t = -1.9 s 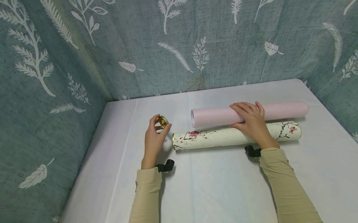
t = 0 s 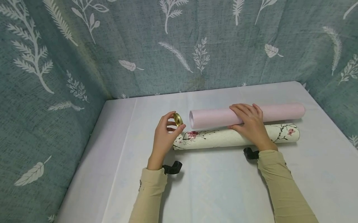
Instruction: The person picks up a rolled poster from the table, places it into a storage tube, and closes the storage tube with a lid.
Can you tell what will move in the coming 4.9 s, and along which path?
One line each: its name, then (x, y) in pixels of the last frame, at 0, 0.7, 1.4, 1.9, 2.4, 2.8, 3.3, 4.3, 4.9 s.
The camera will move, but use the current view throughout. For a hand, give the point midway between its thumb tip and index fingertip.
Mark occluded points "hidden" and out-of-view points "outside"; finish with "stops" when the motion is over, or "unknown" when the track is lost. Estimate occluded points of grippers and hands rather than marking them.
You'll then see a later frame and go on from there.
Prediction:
gold tube lid: (178, 120) (187, 122) (188, 119) stops
left hand: (175, 118) (185, 121) (186, 118) stops

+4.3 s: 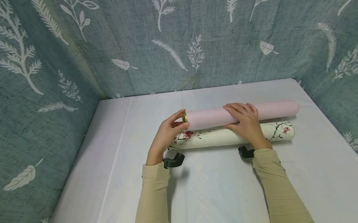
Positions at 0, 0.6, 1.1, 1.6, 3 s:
pink storage tube: (241, 114) (242, 114) (240, 113) (228, 114) hidden
gold tube lid: (185, 118) (185, 117) (183, 116) (172, 116) hidden
left hand: (182, 117) (182, 115) (181, 121) (170, 123) unknown
right hand: (219, 118) (219, 117) (221, 113) (224, 111) unknown

